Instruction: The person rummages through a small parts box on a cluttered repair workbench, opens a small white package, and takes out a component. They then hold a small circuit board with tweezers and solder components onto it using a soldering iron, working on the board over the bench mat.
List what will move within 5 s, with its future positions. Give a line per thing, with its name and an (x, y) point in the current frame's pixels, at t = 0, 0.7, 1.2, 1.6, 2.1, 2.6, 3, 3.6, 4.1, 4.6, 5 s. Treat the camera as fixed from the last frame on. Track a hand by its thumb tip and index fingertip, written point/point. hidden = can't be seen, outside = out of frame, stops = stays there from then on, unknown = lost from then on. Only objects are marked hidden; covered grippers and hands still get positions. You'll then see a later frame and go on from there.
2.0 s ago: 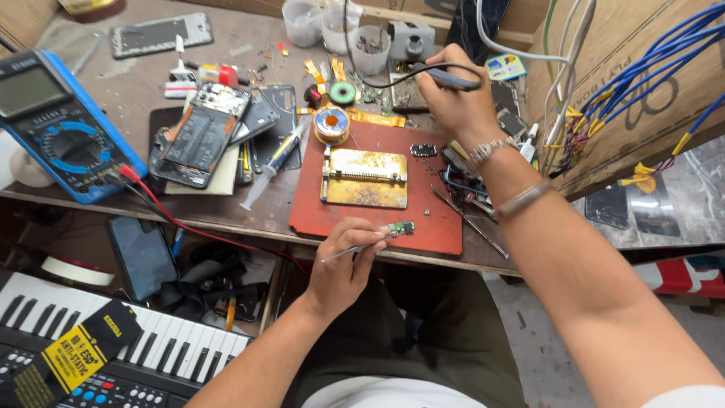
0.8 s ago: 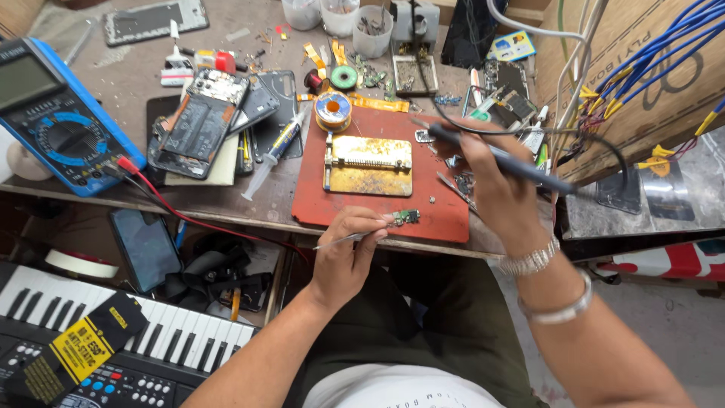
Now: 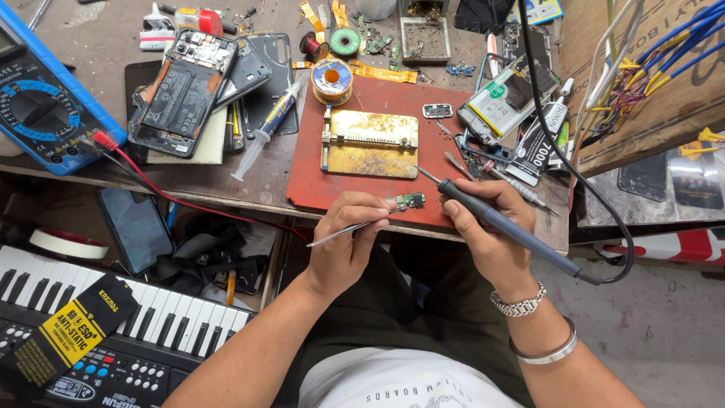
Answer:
blue-grey soldering iron: (503, 226) (500, 226) (456, 115) (457, 117) (456, 117) (456, 115) (468, 120) (520, 245) (554, 228) (510, 248) (505, 251)
right hand: (452, 206)/(461, 187) (449, 207)/(457, 186) (398, 120)/(401, 105) (400, 117)/(403, 106) (400, 118)/(403, 105) (399, 115)/(403, 105) (408, 114)/(412, 100) (475, 220)/(472, 218) (588, 210)/(500, 223) (461, 236)/(462, 220) (449, 237)/(455, 217)

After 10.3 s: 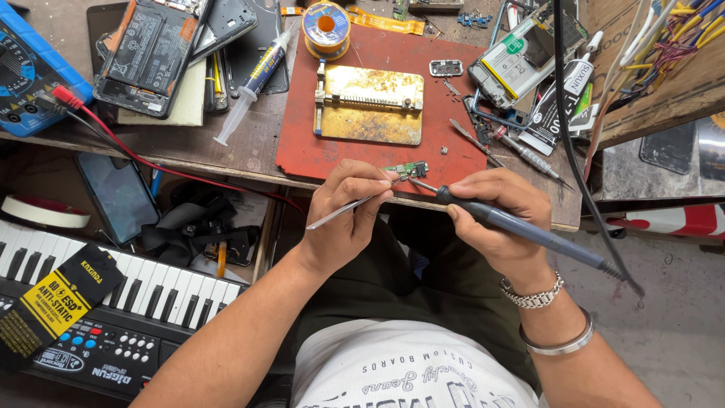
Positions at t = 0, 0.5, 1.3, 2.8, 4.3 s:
blue-grey soldering iron: (511, 224) (530, 210) (533, 201) (557, 171) (498, 197)
metal tweezers: (348, 207) (348, 205) (330, 180) (362, 131) (327, 166)
small green circuit board: (408, 171) (408, 171) (407, 169) (398, 159) (385, 164)
left hand: (391, 190)/(384, 185) (390, 189)/(384, 183) (368, 173)/(366, 167) (372, 157)/(344, 147) (350, 161)/(352, 152)
right hand: (452, 208)/(458, 189) (469, 193)/(474, 177) (474, 180)/(480, 164) (506, 162)/(502, 170) (434, 171)/(441, 152)

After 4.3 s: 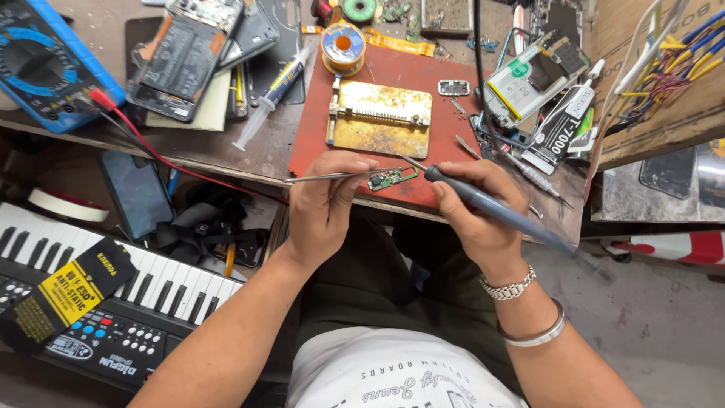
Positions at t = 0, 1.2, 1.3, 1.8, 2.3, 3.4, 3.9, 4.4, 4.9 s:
blue-grey soldering iron: (500, 213) (487, 225) (485, 225) (487, 224) (490, 222) (485, 220) (485, 220) (484, 219) (498, 206)
right hand: (439, 186)/(446, 167) (431, 202)/(433, 181) (431, 204)/(431, 183) (431, 203)/(434, 183) (432, 201)/(435, 181) (430, 200)/(432, 180) (430, 200)/(433, 180) (430, 199)/(432, 179) (442, 183)/(452, 167)

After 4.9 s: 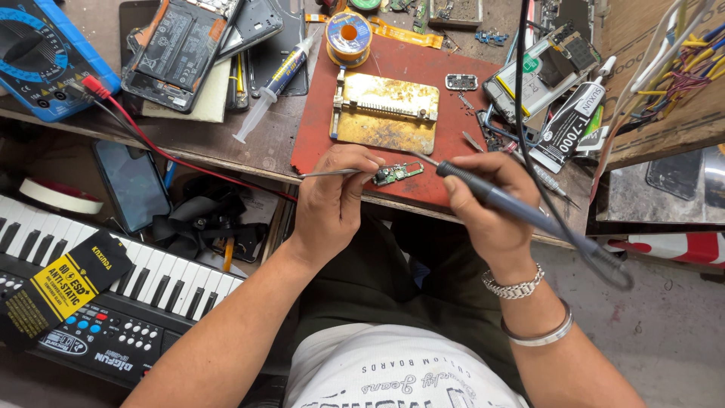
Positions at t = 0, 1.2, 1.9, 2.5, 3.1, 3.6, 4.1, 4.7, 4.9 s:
blue-grey soldering iron: (504, 204) (486, 84) (505, 96) (507, 204) (499, 208) stops
right hand: (447, 179)/(457, 163) (428, 85)/(428, 70) (446, 91)/(449, 68) (448, 182)/(451, 168) (439, 186)/(445, 174) stops

